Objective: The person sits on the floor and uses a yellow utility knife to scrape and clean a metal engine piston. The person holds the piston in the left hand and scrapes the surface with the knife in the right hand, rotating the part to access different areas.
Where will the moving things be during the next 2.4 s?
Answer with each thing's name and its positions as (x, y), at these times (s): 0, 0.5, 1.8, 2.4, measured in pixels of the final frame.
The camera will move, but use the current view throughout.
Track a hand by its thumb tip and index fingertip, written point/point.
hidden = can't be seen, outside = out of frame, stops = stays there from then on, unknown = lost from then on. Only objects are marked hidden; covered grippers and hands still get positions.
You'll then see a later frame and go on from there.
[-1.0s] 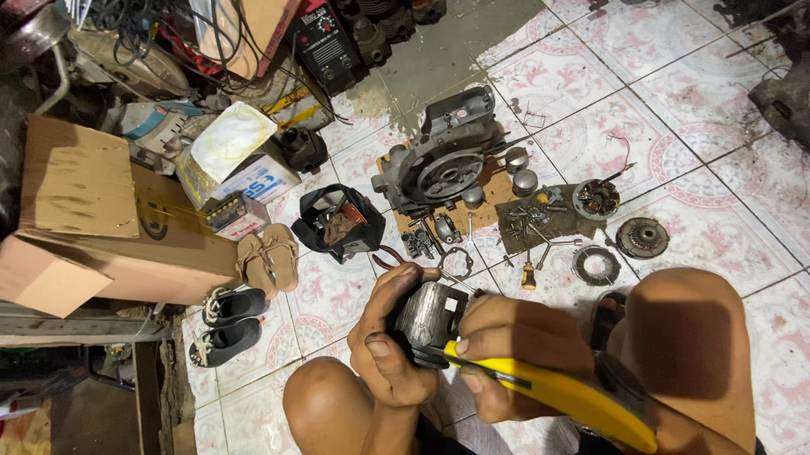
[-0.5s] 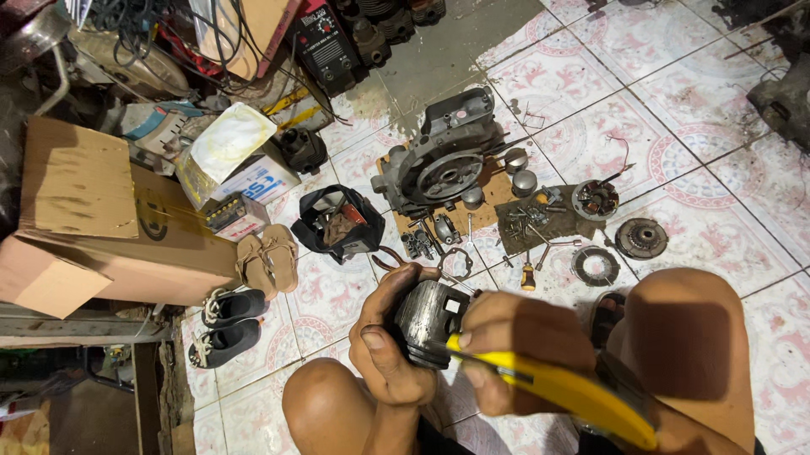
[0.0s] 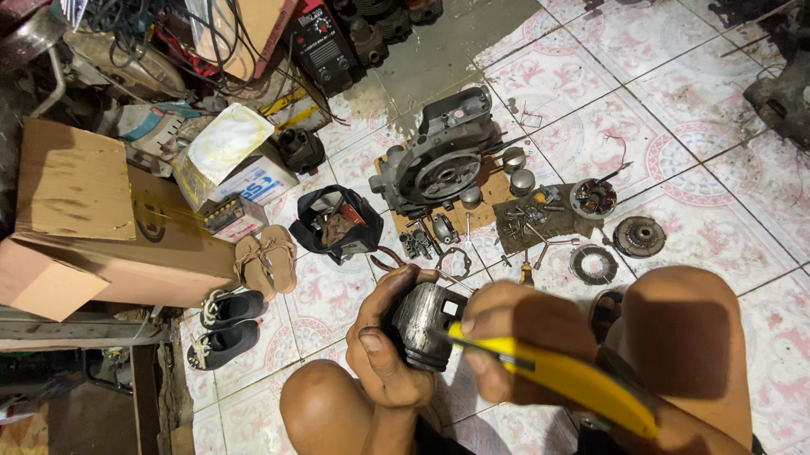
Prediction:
metal engine piston: (428, 325) (426, 329) (421, 336) (421, 344)
yellow utility knife: (557, 377) (562, 358) (559, 355) (560, 383)
left hand: (369, 336)/(406, 276) (371, 340)/(407, 278) (427, 348)/(395, 288) (429, 354)/(400, 295)
right hand: (472, 346)/(469, 328) (479, 331)/(477, 313) (483, 343)/(472, 307) (479, 354)/(473, 321)

